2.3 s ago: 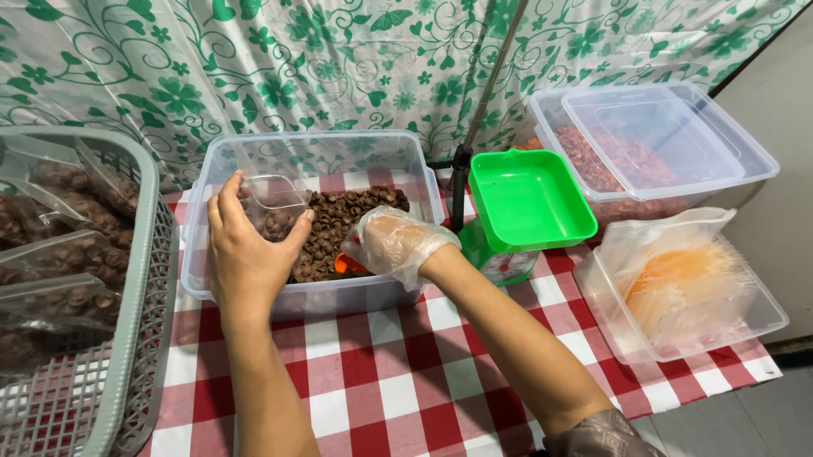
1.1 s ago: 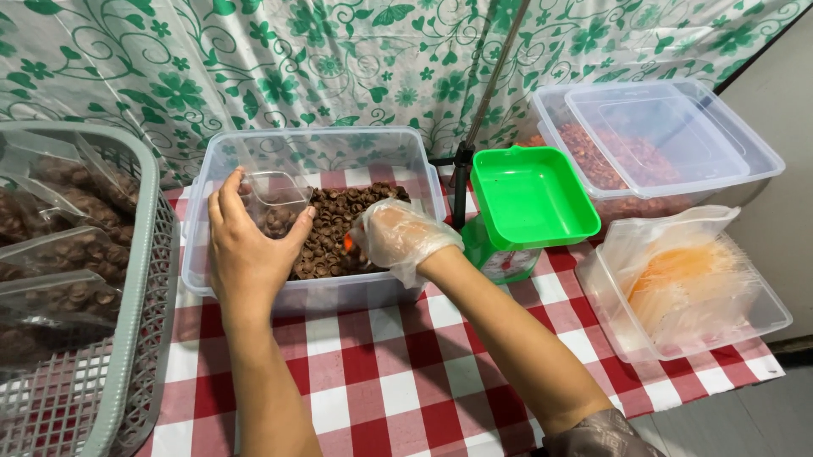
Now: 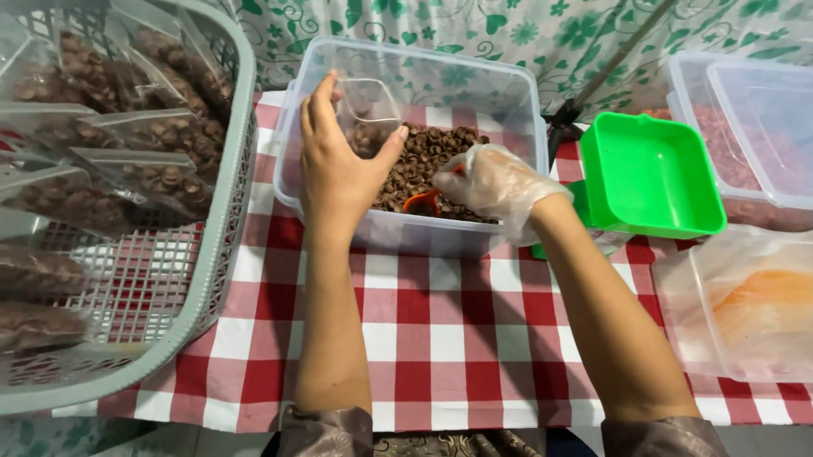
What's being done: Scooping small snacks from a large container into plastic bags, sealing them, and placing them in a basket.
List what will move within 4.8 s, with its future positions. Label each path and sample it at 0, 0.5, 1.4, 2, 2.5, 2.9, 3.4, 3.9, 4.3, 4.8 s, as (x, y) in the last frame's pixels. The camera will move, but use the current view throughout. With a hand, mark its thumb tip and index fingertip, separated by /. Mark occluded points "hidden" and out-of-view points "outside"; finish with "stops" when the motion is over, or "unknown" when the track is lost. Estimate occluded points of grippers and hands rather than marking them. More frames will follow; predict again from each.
orange plastic scoop: (434, 196) (436, 193) (512, 102) (406, 90) (425, 35) (404, 183) (435, 197) (405, 196) stops
clear zip bag of brown snacks: (370, 122) (370, 124) (379, 133) (381, 127) (342, 117) (337, 114) (345, 116) stops
left hand: (401, 133)/(333, 76) (407, 135)/(335, 77) (408, 144)/(352, 77) (414, 137)/(340, 87) (378, 119)/(301, 80) (369, 122)/(293, 72) (377, 123)/(304, 73) (377, 125)/(307, 71) (378, 125)/(308, 73) (384, 125)/(312, 72)
right hand: (439, 178)/(456, 199) (435, 165)/(471, 192) (568, 65)/(535, 85) (420, 84)/(406, 96) (466, 69)/(443, 71) (407, 164)/(407, 176) (434, 161)/(460, 188) (408, 170)/(443, 191) (411, 181)/(437, 205) (411, 170)/(448, 184)

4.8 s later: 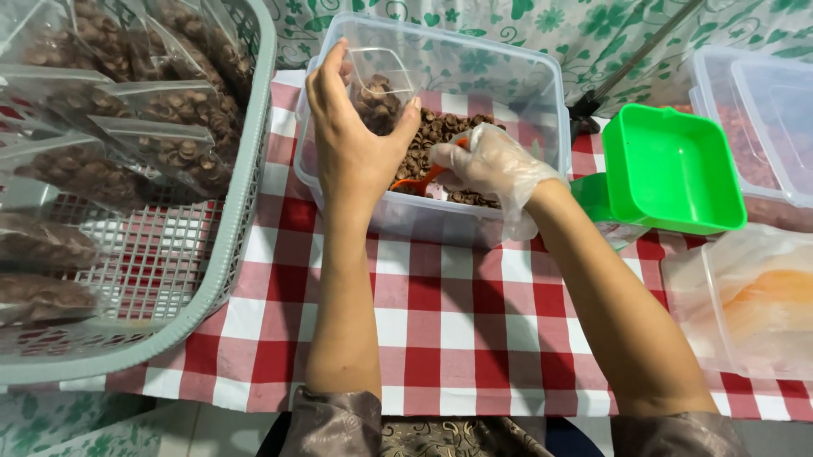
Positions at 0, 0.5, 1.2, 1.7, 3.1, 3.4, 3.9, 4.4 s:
orange plastic scoop: (431, 175) (443, 167) (555, 54) (487, 56) (487, 150) (483, 159) (487, 170) (470, 167)
clear zip bag of brown snacks: (379, 96) (380, 96) (407, 115) (414, 116) (405, 103) (405, 102) (533, 9) outside
left hand: (412, 105)/(343, 46) (413, 106)/(346, 45) (437, 129)/(385, 63) (452, 129)/(384, 65) (435, 123)/(379, 55) (432, 123)/(379, 52) (592, 2)/outside outside
right hand: (434, 153)/(473, 169) (462, 126)/(453, 162) (635, 4)/(591, 34) (534, 32)/(506, 46) (493, 149)/(489, 149) (488, 174)/(484, 167) (496, 166)/(484, 165) (496, 170)/(513, 192)

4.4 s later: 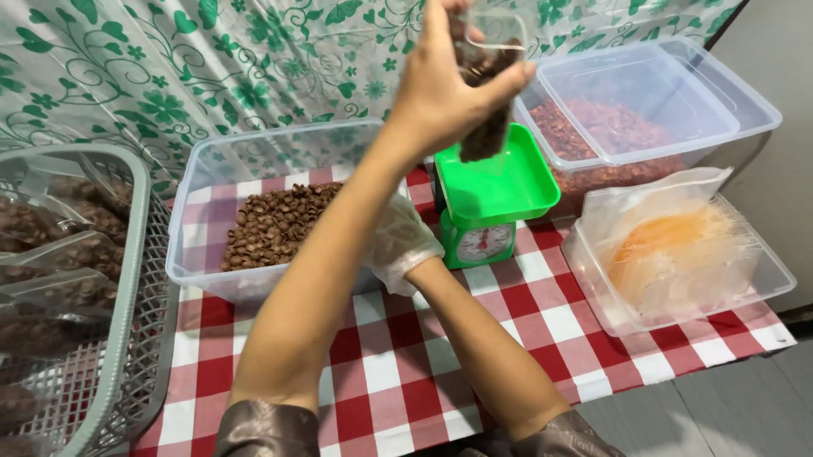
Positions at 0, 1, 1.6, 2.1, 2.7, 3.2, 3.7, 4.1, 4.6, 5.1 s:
orange plastic scoop: (330, 231) (325, 231) (324, 236) (332, 247) (320, 257) (312, 257) (292, 219) stops
clear zip bag of brown snacks: (488, 86) (494, 135) (476, 95) (319, 113) (225, 259) (223, 248) (251, 247) (340, 244) (391, 231) (388, 232)
left hand: (533, 73)/(472, 21) (539, 136)/(483, 49) (517, 100)/(463, 54) (361, 94)/(303, 58) (243, 242)/(201, 212) (250, 236)/(197, 207) (263, 257)/(233, 213) (323, 285)/(329, 204) (409, 307)/(372, 200) (402, 300)/(399, 244)
right hand: (338, 229)/(358, 242) (427, 260)/(437, 269) (419, 255)/(427, 263) (337, 236)/(347, 247) (350, 242)/(362, 251) (330, 248)/(354, 252) (332, 239)/(329, 209) (341, 272)/(339, 202) (399, 211)/(399, 162) (393, 189)/(398, 173)

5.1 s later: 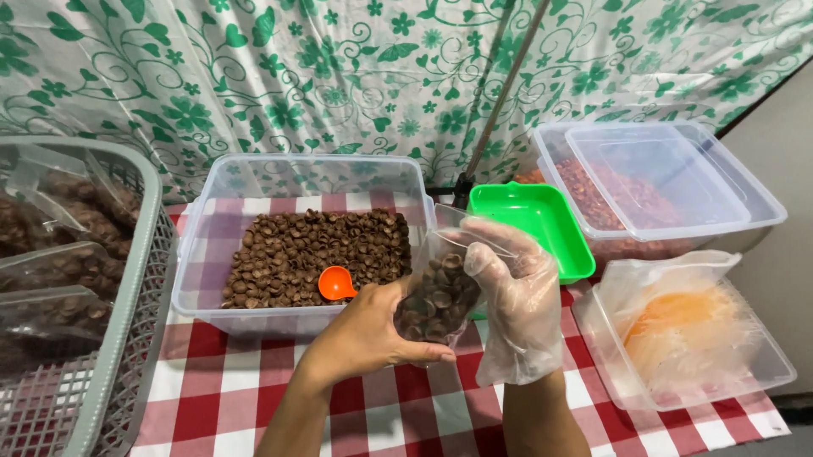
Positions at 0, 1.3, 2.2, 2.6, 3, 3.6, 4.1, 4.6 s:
clear zip bag of brown snacks: (445, 286) (401, 337) (387, 331) (386, 335) (386, 329) (390, 326) stops
left hand: (452, 361)/(443, 295) (404, 310)/(402, 305) (399, 319)/(398, 312) (398, 323)/(397, 315) (399, 318)/(401, 310) (387, 312)/(388, 305) (386, 311)/(387, 306) (393, 315)/(395, 306)
right hand: (470, 248)/(464, 227) (420, 310)/(419, 300) (420, 316)/(422, 305) (417, 317)/(418, 313) (417, 307)/(419, 306) (419, 301)/(421, 301) stops

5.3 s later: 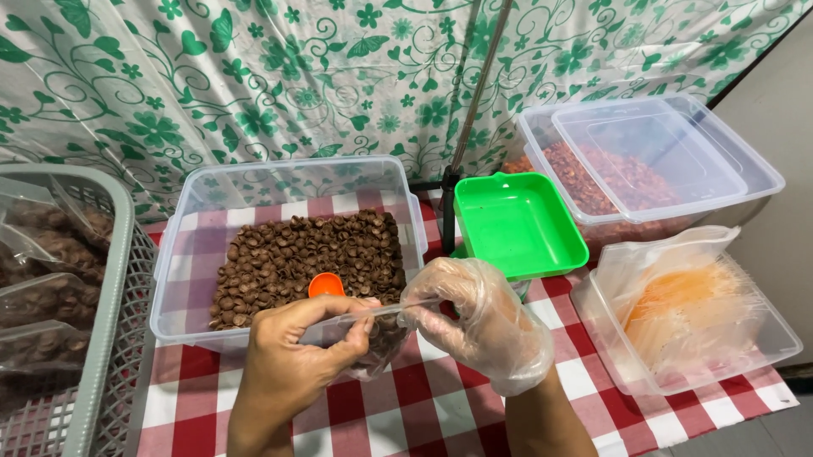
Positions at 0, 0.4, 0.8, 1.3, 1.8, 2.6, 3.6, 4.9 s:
clear zip bag of brown snacks: (379, 338) (381, 336) (385, 333) (388, 329) (381, 334) (378, 334) (300, 430) outside
left hand: (370, 330)/(368, 313) (372, 328)/(373, 318) (364, 328)/(367, 318) (372, 327)/(372, 314) (371, 329)/(376, 307) (386, 331)/(383, 292) (358, 344)/(388, 300) outside
right hand: (409, 311)/(408, 309) (410, 311)/(410, 309) (418, 304)/(416, 312) (416, 293)/(418, 294) (412, 295)/(416, 302) (424, 281)/(427, 289) (406, 345)/(396, 338) outside

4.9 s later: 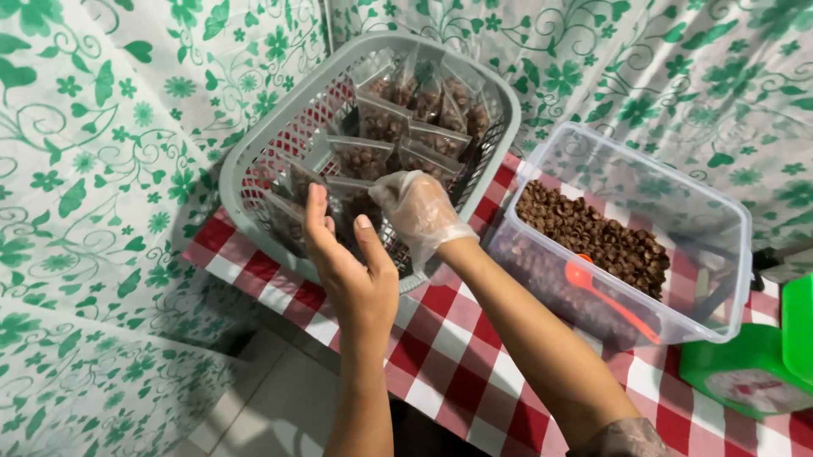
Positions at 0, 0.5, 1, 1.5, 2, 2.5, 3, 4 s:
clear zip bag of brown snacks: (356, 207) (384, 225) hidden hidden hidden hidden hidden hidden
empty clear zip bag: hidden hidden hidden hidden outside outside outside (793, 298)
left hand: (357, 219)/(311, 189) (442, 224)/(411, 183) (756, 347)/(770, 333) outside outside outside outside (745, 383)/(773, 242)
right hand: (373, 192)/(371, 189) (443, 218)/(440, 207) (730, 344)/(728, 331) outside outside outside outside outside/(800, 337)

